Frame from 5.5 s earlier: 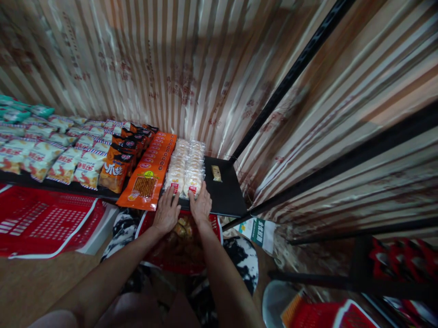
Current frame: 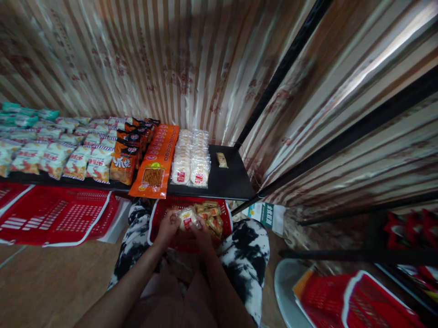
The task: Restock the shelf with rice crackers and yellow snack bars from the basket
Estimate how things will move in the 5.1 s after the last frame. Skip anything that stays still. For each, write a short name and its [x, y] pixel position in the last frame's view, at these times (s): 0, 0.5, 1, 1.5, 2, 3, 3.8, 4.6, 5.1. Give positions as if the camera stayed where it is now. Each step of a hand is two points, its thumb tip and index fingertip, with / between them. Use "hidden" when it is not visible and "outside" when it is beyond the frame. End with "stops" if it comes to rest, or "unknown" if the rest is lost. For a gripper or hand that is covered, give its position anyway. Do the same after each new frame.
clear rice cracker packet with red label: [188, 220] [188, 217] [187, 192] [181, 179] [180, 178] stops
left hand: [181, 221]/[179, 214] [179, 214]/[178, 204] [179, 204]/[183, 192] [181, 199]/[184, 187] stops
right hand: [191, 223]/[191, 216] [193, 219]/[191, 218] [192, 193]/[192, 192] [187, 182]/[187, 186] [190, 181]/[189, 175] [194, 183]/[201, 171] [193, 181]/[202, 171] [194, 181]/[202, 170] [198, 187]/[199, 177]

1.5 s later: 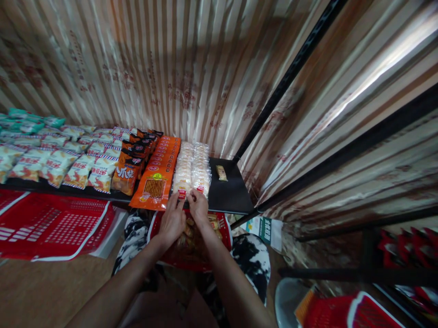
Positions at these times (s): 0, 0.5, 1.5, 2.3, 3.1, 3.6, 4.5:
left hand: [182, 211]/[185, 199] [182, 210]/[186, 197] [184, 209]/[185, 198] [184, 210]/[186, 197] [183, 207]/[186, 194] [182, 210]/[186, 196] [177, 243]/[179, 244]
right hand: [189, 195]/[188, 198] [191, 193]/[190, 187] [195, 195]/[202, 183] [194, 193]/[203, 183] [195, 193]/[203, 183] [199, 200]/[199, 189] [184, 238]/[179, 234]

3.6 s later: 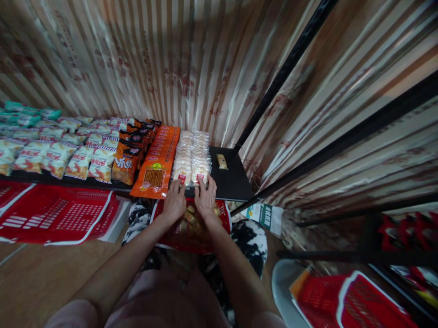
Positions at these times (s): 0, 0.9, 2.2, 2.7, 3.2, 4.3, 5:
clear rice cracker packet with red label: hidden hidden hidden [177, 218] [187, 219] [187, 218] [193, 218]
left hand: [182, 198]/[186, 185] [179, 229]/[181, 230] unknown
right hand: [199, 188]/[199, 178] [185, 225]/[181, 221] [187, 228]/[182, 227] [191, 224]/[186, 225] unknown

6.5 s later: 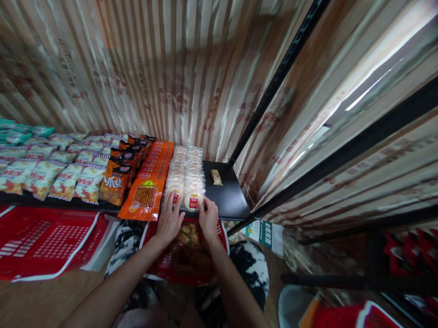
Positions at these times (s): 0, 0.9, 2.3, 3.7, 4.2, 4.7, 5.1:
left hand: [182, 211]/[182, 197] [188, 202]/[182, 187] [188, 198]/[180, 183] [187, 191]/[178, 178] stops
right hand: [201, 202]/[201, 199] [196, 204]/[202, 196] [200, 186]/[205, 181] stops

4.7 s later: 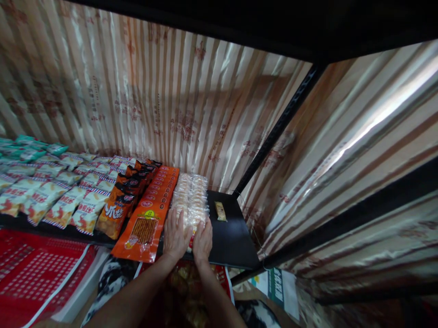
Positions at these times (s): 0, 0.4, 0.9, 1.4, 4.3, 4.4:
right hand: [203, 223]/[206, 218] [203, 223]/[206, 218] [203, 223]/[206, 217] [204, 224]/[206, 217] [216, 195]/[205, 193] [217, 195]/[207, 193]

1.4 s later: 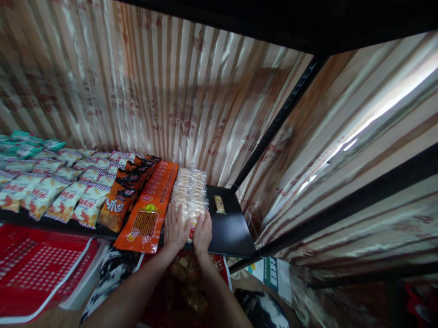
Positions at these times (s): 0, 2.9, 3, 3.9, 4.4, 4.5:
right hand: [203, 217]/[205, 211] [215, 189]/[204, 187] [216, 189]/[206, 187] [215, 184]/[206, 182] [214, 221]/[208, 219] [203, 233]/[197, 233]

